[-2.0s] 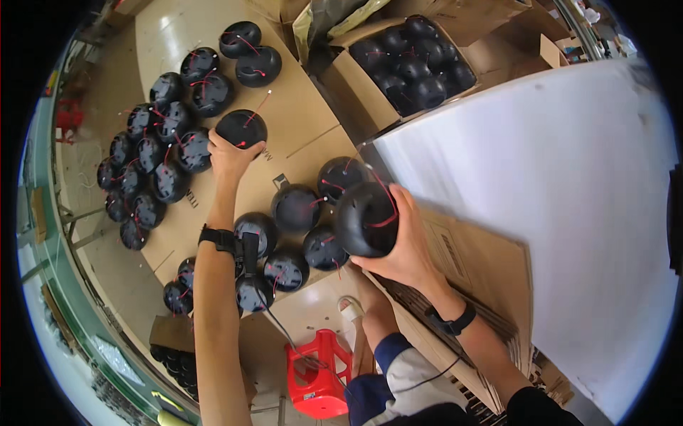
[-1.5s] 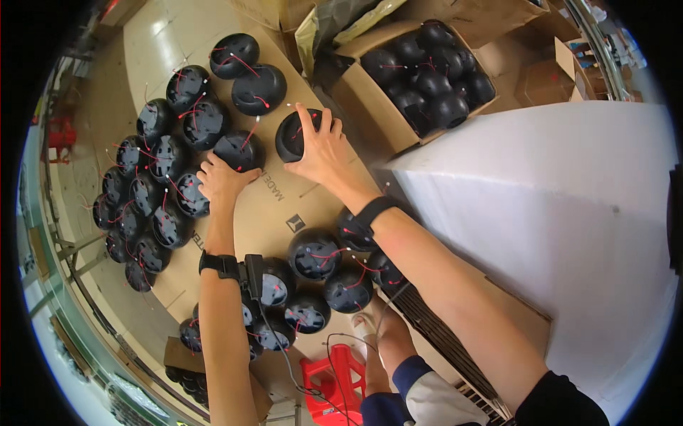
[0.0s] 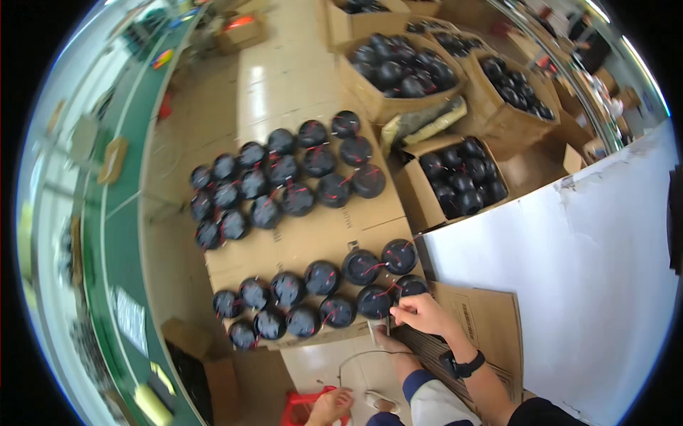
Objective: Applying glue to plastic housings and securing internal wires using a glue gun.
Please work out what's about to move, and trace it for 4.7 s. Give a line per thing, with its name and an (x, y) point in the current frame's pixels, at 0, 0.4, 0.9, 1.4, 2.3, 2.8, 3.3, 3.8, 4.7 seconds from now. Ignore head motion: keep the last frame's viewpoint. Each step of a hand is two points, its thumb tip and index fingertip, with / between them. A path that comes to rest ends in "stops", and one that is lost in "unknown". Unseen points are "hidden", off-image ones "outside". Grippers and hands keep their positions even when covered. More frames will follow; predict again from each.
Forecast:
left hand: (350, 400)/(348, 391) outside outside outside outside outside outside outside outside
right hand: (393, 311)/(400, 319) (349, 410)/(356, 413) outside outside outside outside outside outside outside

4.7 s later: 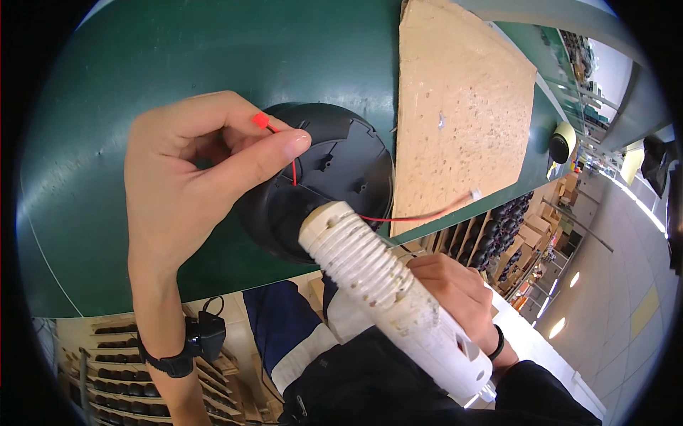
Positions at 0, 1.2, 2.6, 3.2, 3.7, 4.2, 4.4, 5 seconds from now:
round black plastic housing with wires: (317, 181) (317, 181) (317, 181) (317, 181) (304, 195) (345, 33) (354, 26) (354, 26)
white hot glue gun: (395, 304) (386, 291) (396, 309) (404, 304) (435, 301) (564, 229) (559, 225) (519, 237)
left hand: (282, 144)/(272, 147) (250, 225)/(237, 201) (309, 138)/(304, 131) (265, 266)/(262, 234) (264, 273)/(258, 136) (340, 144)/outside (290, 146)/(230, 4) unknown
right hand: (408, 313)/(409, 286) (404, 310)/(409, 283) (413, 324)/(418, 300) (419, 324)/(426, 301) (444, 327)/(443, 284) (532, 258)/(518, 221) (524, 246)/(505, 214) (462, 279)/(441, 252)

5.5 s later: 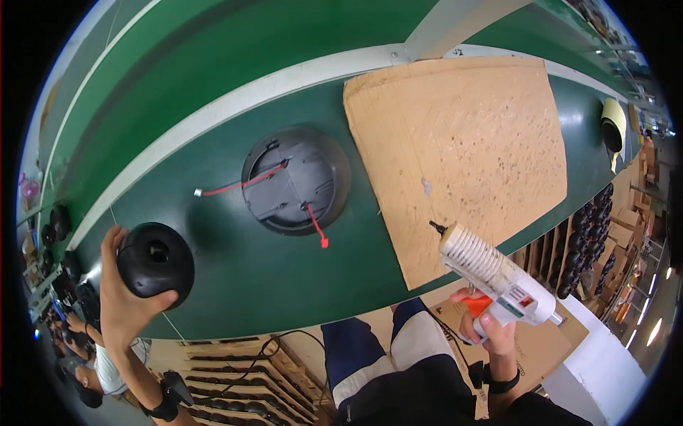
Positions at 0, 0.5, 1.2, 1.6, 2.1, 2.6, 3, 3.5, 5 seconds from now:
round black plastic housing with wires: (156, 265) (211, 247) (327, 279) stops
white hot glue gun: (498, 279) (497, 279) (453, 334) (361, 345) (359, 344) (363, 344) (386, 350) (401, 374) (395, 366)
left hand: (171, 293)/(121, 225) (242, 272)/(188, 216) (303, 320)/(294, 310) (287, 272)/(283, 265) (282, 284)/(279, 276) (290, 312)/(284, 302) (302, 388)/(287, 357) (304, 346)/(302, 338) (289, 336)/(262, 312)
right hand: (482, 321)/(471, 292) (491, 317)/(480, 291) (456, 364)/(449, 344) (399, 355)/(398, 335) (398, 357)/(401, 338) (401, 354)/(404, 337) (412, 367)/(417, 347) (432, 381)/(430, 364) (423, 382)/(424, 361)

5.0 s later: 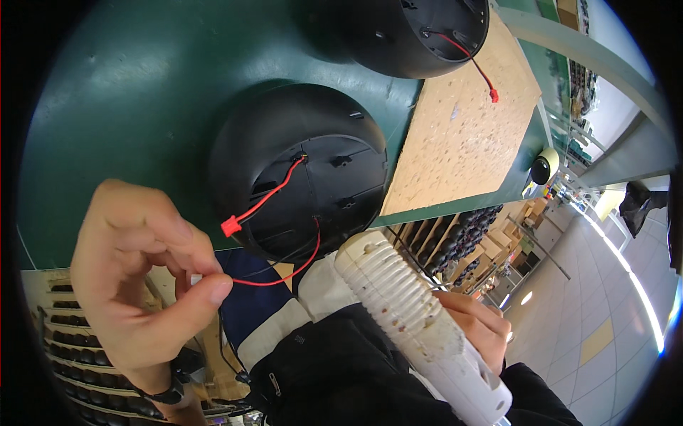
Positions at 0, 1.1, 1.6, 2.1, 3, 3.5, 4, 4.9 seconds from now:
round black plastic housing with wires: (406, 23) (437, 7) (444, 303) (397, 290) (478, 267) (491, 223) (485, 210) (502, 235)
round black plastic housing with wires: (299, 173) (91, 203) hidden hidden (500, 212) (493, 196) (493, 200) (509, 227)
white hot glue gun: (422, 325) (509, 137) stops
left hand: (222, 282)/(167, 220) (114, 231)/(39, 156) (251, 233)/(210, 123) (381, 241)/(391, 192) (491, 208)/(506, 195) (481, 189)/(495, 179) (478, 191)/(491, 179) (464, 218)/(454, 221)
right hand: (419, 342)/(429, 315) (350, 39)/outside (379, 325)/(481, 246) (395, 282)/(397, 283) (470, 263)/(470, 265) (484, 215)/(487, 218) (476, 200)/(482, 203) (478, 261)/(470, 264)

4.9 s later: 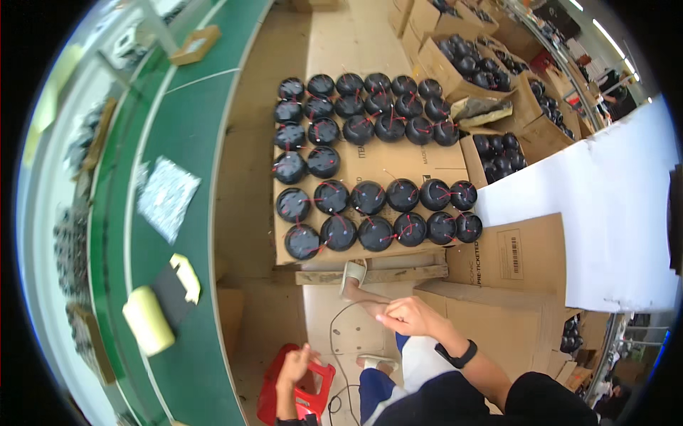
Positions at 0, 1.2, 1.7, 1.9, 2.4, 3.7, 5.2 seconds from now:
left hand: (306, 346)/(317, 358) outside outside outside outside outside outside
right hand: (380, 318)/(394, 323) outside outside outside outside outside outside

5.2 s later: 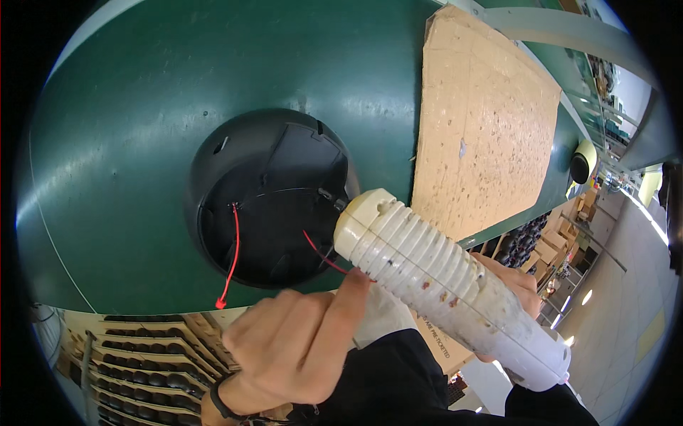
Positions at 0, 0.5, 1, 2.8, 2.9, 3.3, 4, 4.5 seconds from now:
round black plastic housing with wires: (272, 198) (272, 198) (272, 198) (278, 181) (280, 185) (220, 246) (369, 281) (415, 288)
white hot glue gun: (448, 288) (388, 346) (376, 346) (455, 333) (445, 331) (500, 233) (426, 75) (426, 75)
left hand: (337, 302)/(344, 270) (247, 210)/(246, 187) (260, 180)/(257, 157) (272, 267)/(204, 117) (275, 266)/(203, 117) (242, 307)/(146, 205) (174, 263)/(120, 189) (413, 304)/(435, 254)
right hand: (450, 329)/(449, 302) (430, 346)/(431, 322) (430, 351)/(434, 325) (452, 342)/(459, 308) (452, 341)/(457, 312) (482, 275)/(492, 243) (432, 281)/(435, 268) (406, 323)/(405, 319)

